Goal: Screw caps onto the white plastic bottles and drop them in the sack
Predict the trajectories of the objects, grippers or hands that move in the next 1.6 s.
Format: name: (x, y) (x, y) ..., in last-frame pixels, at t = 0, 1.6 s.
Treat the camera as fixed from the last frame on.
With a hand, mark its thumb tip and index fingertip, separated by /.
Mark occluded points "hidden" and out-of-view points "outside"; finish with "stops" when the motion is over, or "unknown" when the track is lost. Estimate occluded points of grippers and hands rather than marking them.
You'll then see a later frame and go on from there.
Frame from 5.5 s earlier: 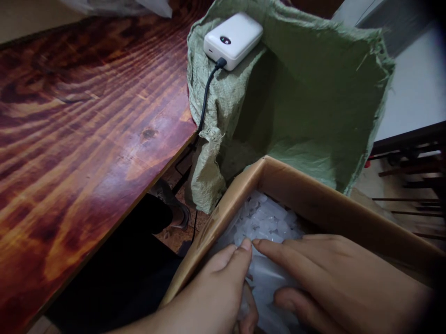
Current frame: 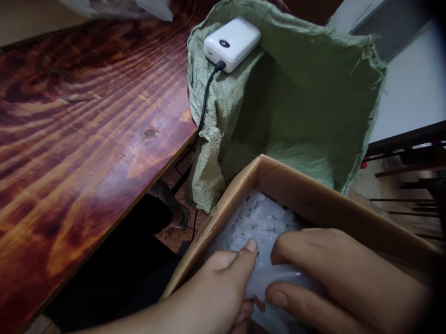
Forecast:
bunch of translucent white plastic bottles: (268, 281) (270, 302)
left hand: (253, 231)/(255, 274) (267, 235)/(263, 281)
right hand: (267, 289)/(282, 278) (296, 320)/(255, 273)

